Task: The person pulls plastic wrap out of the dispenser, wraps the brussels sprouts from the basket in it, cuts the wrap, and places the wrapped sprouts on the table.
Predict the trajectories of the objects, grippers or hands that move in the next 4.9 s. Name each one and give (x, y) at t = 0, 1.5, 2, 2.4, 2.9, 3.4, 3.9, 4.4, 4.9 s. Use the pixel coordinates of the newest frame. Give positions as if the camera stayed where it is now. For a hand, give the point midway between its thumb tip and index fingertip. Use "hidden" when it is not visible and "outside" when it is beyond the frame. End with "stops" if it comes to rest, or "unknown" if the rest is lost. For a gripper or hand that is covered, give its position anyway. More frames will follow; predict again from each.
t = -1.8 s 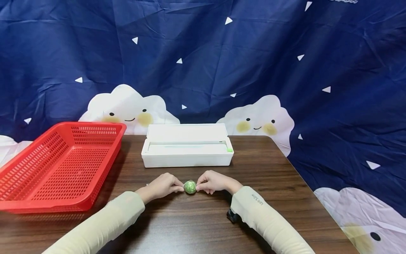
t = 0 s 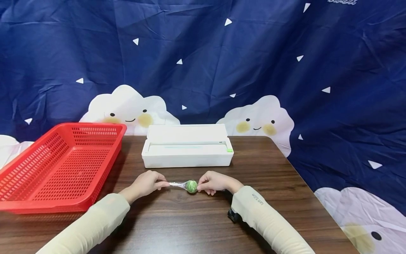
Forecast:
left hand: (171, 187) (170, 178) (170, 173) (169, 171) (172, 177) (189, 181) (192, 181) stops
right hand: (203, 190) (204, 192) (205, 193) (206, 195) (206, 196) (205, 197) (205, 196) (205, 201) (200, 193)

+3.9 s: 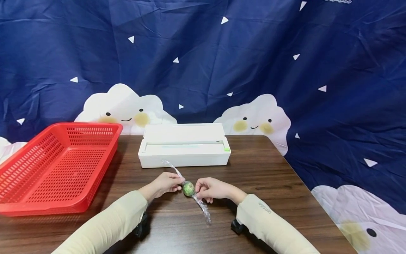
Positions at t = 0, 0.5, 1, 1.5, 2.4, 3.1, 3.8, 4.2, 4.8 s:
right hand: (202, 195) (202, 200) (198, 193) (196, 188) (194, 185) (194, 183) (194, 186) (194, 185) (189, 181)

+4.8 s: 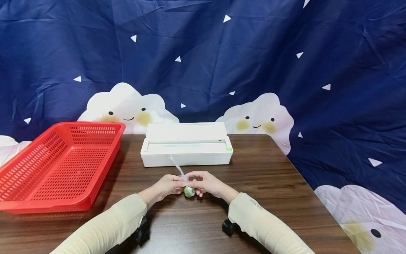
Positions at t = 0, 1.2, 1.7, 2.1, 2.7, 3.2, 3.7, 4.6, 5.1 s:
right hand: (191, 181) (191, 174) (189, 169) (189, 169) (192, 171) (192, 177) (191, 177) (192, 178) (194, 181)

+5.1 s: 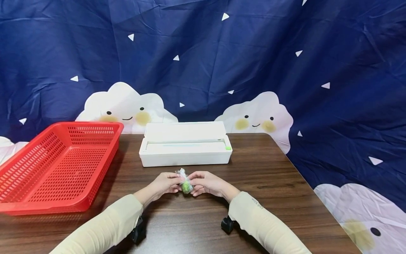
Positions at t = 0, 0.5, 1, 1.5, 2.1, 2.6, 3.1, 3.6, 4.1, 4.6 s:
brussels sprout in plastic wrap: (187, 187) (187, 185) (188, 185) (189, 183) (189, 182) (187, 179) stops
right hand: (193, 181) (194, 180) (195, 180) (197, 178) (193, 173) (191, 176) (191, 177) (191, 174) stops

